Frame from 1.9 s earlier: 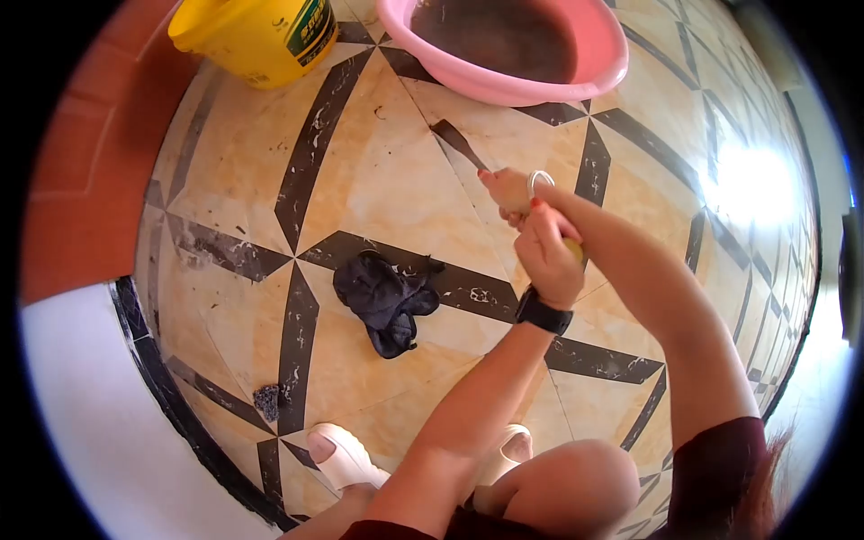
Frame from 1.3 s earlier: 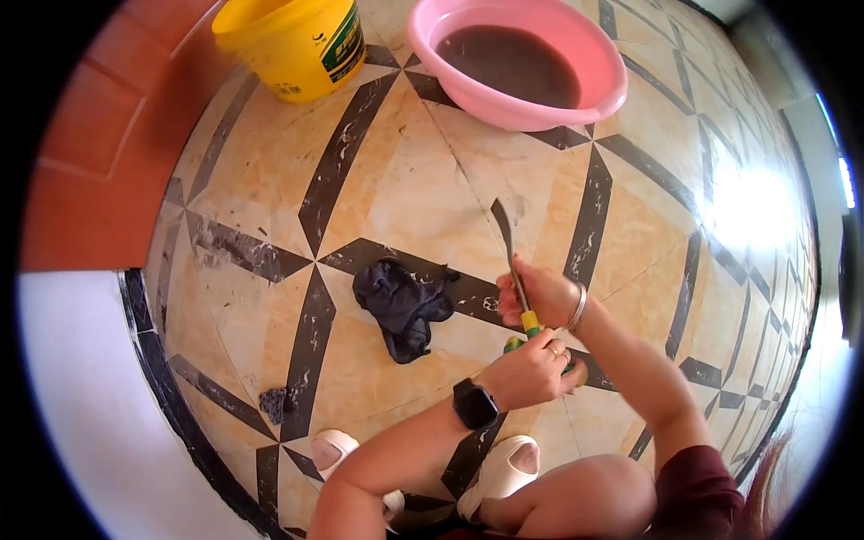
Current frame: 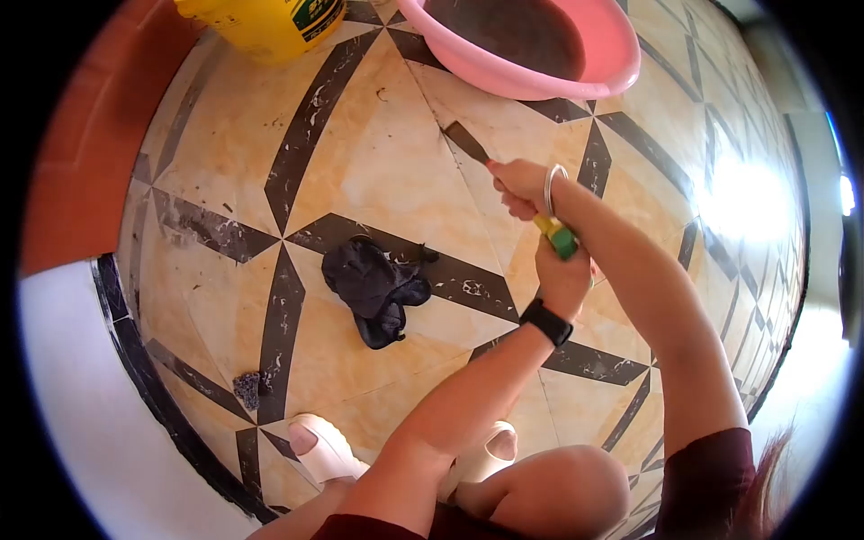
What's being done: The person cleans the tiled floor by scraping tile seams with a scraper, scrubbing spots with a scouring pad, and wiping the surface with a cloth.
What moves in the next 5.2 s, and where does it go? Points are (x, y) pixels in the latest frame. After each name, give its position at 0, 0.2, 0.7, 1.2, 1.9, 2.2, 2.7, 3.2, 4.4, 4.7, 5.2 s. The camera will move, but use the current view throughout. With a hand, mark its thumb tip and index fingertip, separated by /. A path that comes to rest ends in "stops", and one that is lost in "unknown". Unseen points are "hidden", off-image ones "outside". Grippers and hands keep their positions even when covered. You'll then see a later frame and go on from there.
metal scraper with green and yellow handle: (509, 185) (505, 191) (424, 205) (258, 339) (308, 333) (348, 353) (405, 358) (582, 434) (558, 414) (560, 416) (557, 379)
dark cloth: (374, 286) (374, 286) (374, 286) (436, 301) (454, 359) (545, 388) (476, 220) stops
left hand: (589, 238)/(574, 241) (577, 244)/(566, 248) (472, 287)/(456, 284) (286, 399)/(275, 393) (321, 408)/(311, 400) (340, 419)/(329, 413) (437, 436)/(425, 435) (517, 460)/(529, 454) (463, 383)/(474, 366) (461, 384)/(476, 371) (493, 439)/(508, 437)
right hand: (488, 167)/(500, 191) (493, 213)/(491, 199) (439, 157)/(420, 183) (459, 336)/(449, 297) (469, 384)/(469, 358) (540, 405)/(550, 381) (519, 274)/(501, 280) (584, 434)/(579, 459) (561, 410)/(572, 439) (563, 411)/(575, 439) (560, 376)/(573, 411)

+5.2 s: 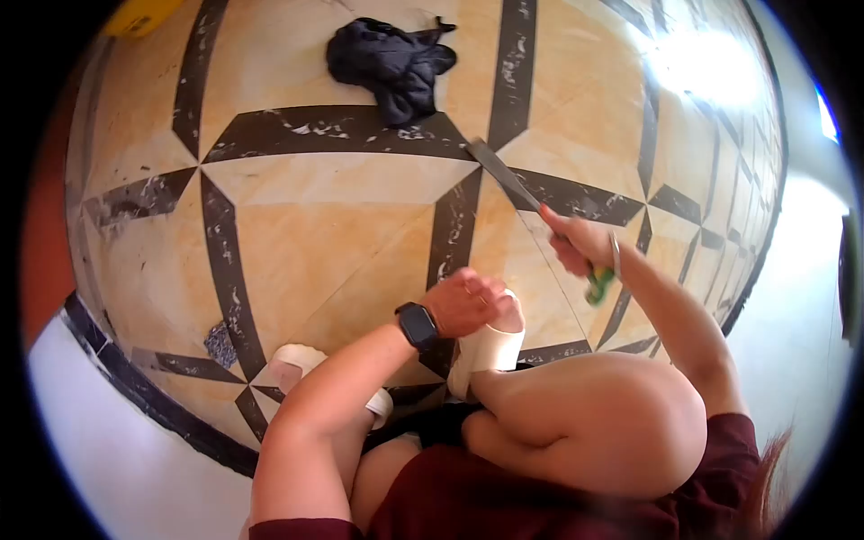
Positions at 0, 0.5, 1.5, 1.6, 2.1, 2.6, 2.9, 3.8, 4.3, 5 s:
metal scraper with green and yellow handle: (543, 213) (427, 274) (232, 221) (217, 191) stops
dark cloth: (391, 65) (391, 65) (480, 147) (536, 188) (310, 73) (619, 82) (376, 113) (352, 138) stops
steel wool scouring pad: (221, 344) (221, 344) (221, 344) (222, 345) (225, 346) (313, 253) (437, 95) (674, 62) (625, 58) (616, 71)
left hand: (489, 307)/(506, 298) (484, 340)/(494, 337) (240, 299)/(229, 289) (218, 312)/(198, 301) (233, 353)/(215, 331) (325, 258)/(317, 238) (465, 91)/(440, 77) (425, 162)/(390, 99) (420, 169)/(380, 106) (418, 166)/(381, 106)
right hand: (546, 209)/(575, 250) (438, 271)/(484, 290) (501, 184)/(493, 159) (541, 221)/(552, 185) (307, 107)/(317, 58) (622, 72)/(622, 65) (381, 150)/(386, 111) (659, 52)/(664, 55) (623, 68)/(625, 70) (613, 78)/(614, 77)

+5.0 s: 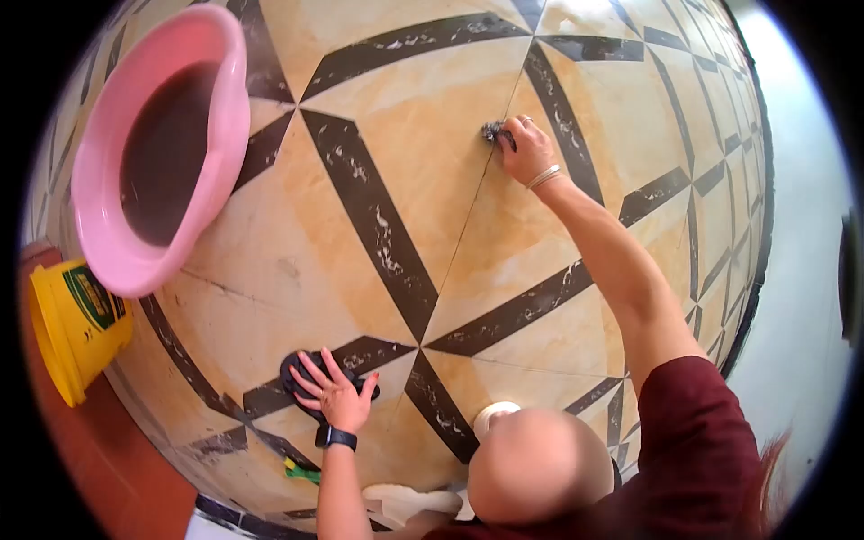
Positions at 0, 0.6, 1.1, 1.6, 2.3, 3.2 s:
dark cloth: (319, 381) (319, 381) (319, 381) (319, 381) (322, 406) (269, 298)
steel wool scouring pad: (497, 134) (451, 227) (406, 264) (410, 362) (470, 378) (535, 363)
left hand: (373, 377)/(319, 352) (372, 377)/(319, 348) (371, 374)/(321, 348) (367, 393)/(335, 363) (336, 425)/(335, 417) (293, 319)/(280, 299)
right hand: (499, 146)/(499, 143) (466, 237)/(471, 233) (431, 267)/(433, 262) (429, 359)/(420, 353) (470, 377)/(472, 372) (534, 349)/(536, 346)

